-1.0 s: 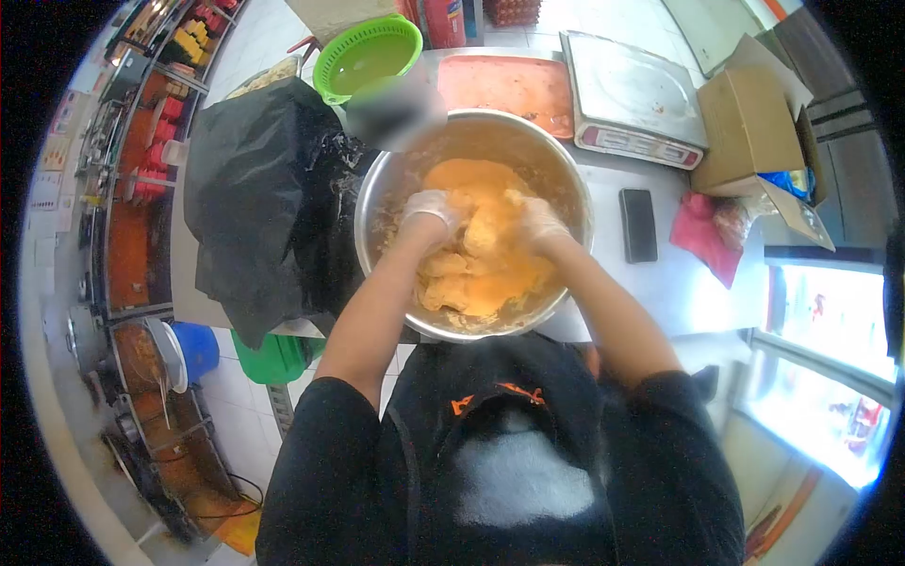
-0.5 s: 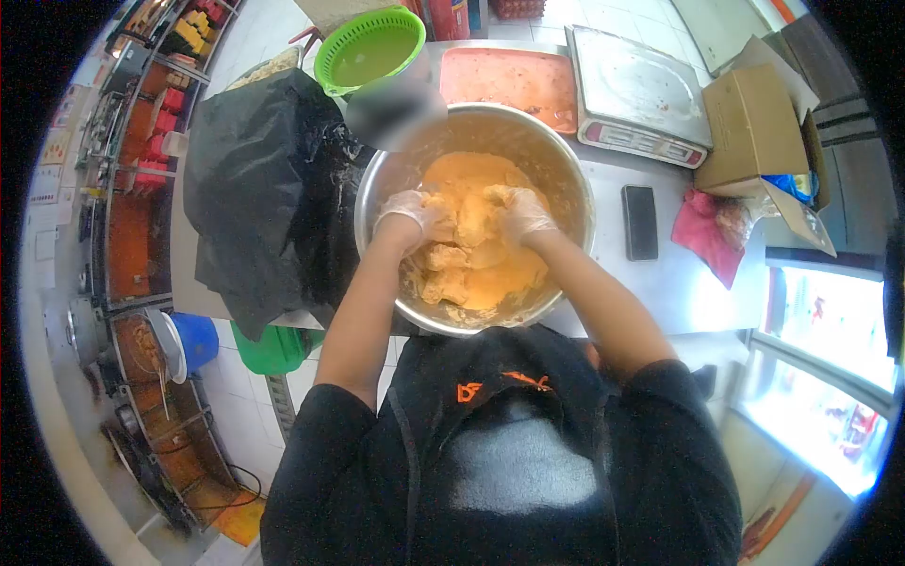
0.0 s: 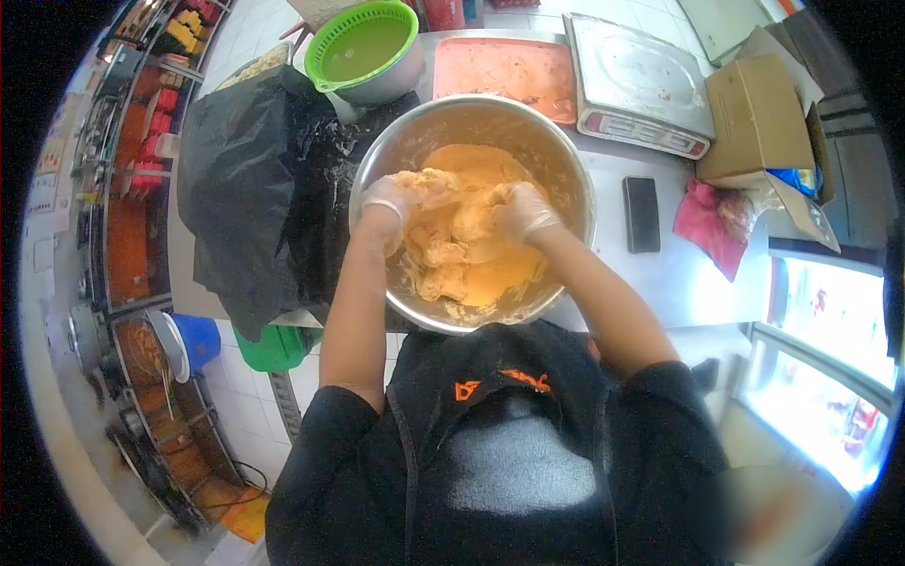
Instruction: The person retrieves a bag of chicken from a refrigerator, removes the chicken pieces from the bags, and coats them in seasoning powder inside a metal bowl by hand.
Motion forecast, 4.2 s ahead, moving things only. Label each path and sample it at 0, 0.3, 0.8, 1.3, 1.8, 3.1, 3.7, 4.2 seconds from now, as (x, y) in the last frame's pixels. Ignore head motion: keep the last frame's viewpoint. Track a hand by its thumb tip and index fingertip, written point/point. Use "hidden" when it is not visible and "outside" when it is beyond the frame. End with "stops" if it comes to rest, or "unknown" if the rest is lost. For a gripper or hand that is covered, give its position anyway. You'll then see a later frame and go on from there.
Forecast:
orange-coated chicken piece: (428, 185) (431, 186) (433, 183) (431, 187) (439, 189) (437, 173) (437, 167) (421, 163)
orange-coated chicken piece: (479, 215) (484, 212) (474, 213) (485, 201) (472, 220) (503, 195) stops
left hand: (426, 186)/(428, 182) (419, 189)/(416, 185) (423, 190)/(421, 162) (415, 189)/(409, 171) (450, 186)/(444, 183) (437, 176)/(431, 162) (431, 168)/(427, 161) (417, 160)/(414, 156)
right hand: (495, 215)/(488, 203) (501, 225)/(501, 209) (498, 224)/(473, 202) (469, 242)/(480, 162) (486, 223)/(478, 209) (511, 194)/(504, 189) (512, 198)/(511, 189) (509, 205)/(517, 196)

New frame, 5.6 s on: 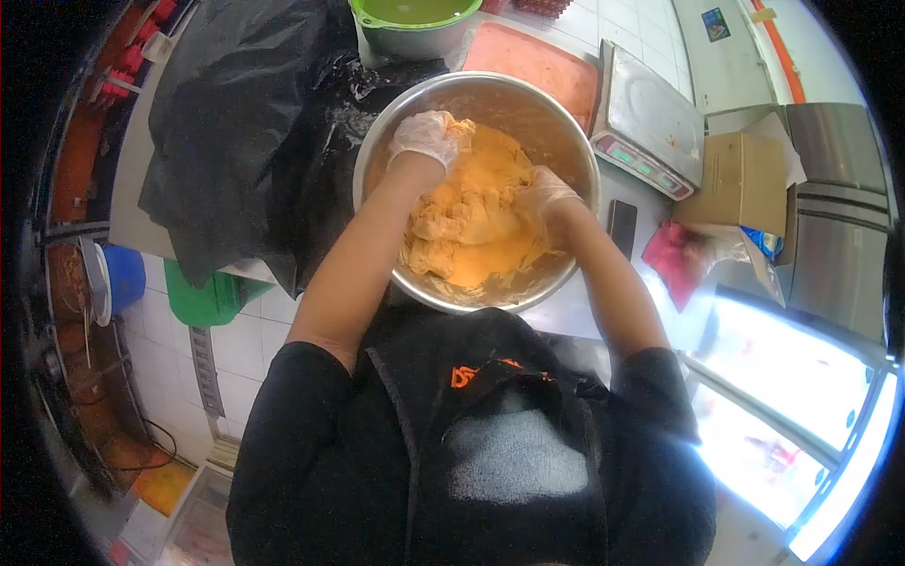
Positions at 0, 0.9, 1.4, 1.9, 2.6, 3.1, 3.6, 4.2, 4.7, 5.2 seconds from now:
orange-coated chicken piece: (454, 134) (465, 144) (479, 164) (464, 160) (467, 163) (500, 186) (475, 170) (448, 185) (455, 195) (483, 175)
orange-coated chicken piece: (512, 194) (509, 190) (510, 195) (525, 197) (535, 190) (530, 180) (532, 176) (554, 174) (550, 172) (537, 173)
left hand: (453, 131)/(447, 126) (464, 133)/(467, 134) (452, 174)/(468, 145) (451, 151)/(443, 144) (470, 158)/(458, 161) (504, 189)/(495, 189) (495, 181)/(479, 178) (425, 172)/(431, 172) (449, 212)/(445, 196) (480, 177)/(475, 176)
right hand: (508, 192)/(508, 188) (529, 178)/(521, 176) (513, 206)/(511, 194) (522, 204)/(523, 201) (528, 197)/(531, 188) (514, 187)/(509, 173) (528, 182)/(527, 174) (554, 171)/(556, 172) (548, 170)/(549, 171) (527, 179)/(526, 175)

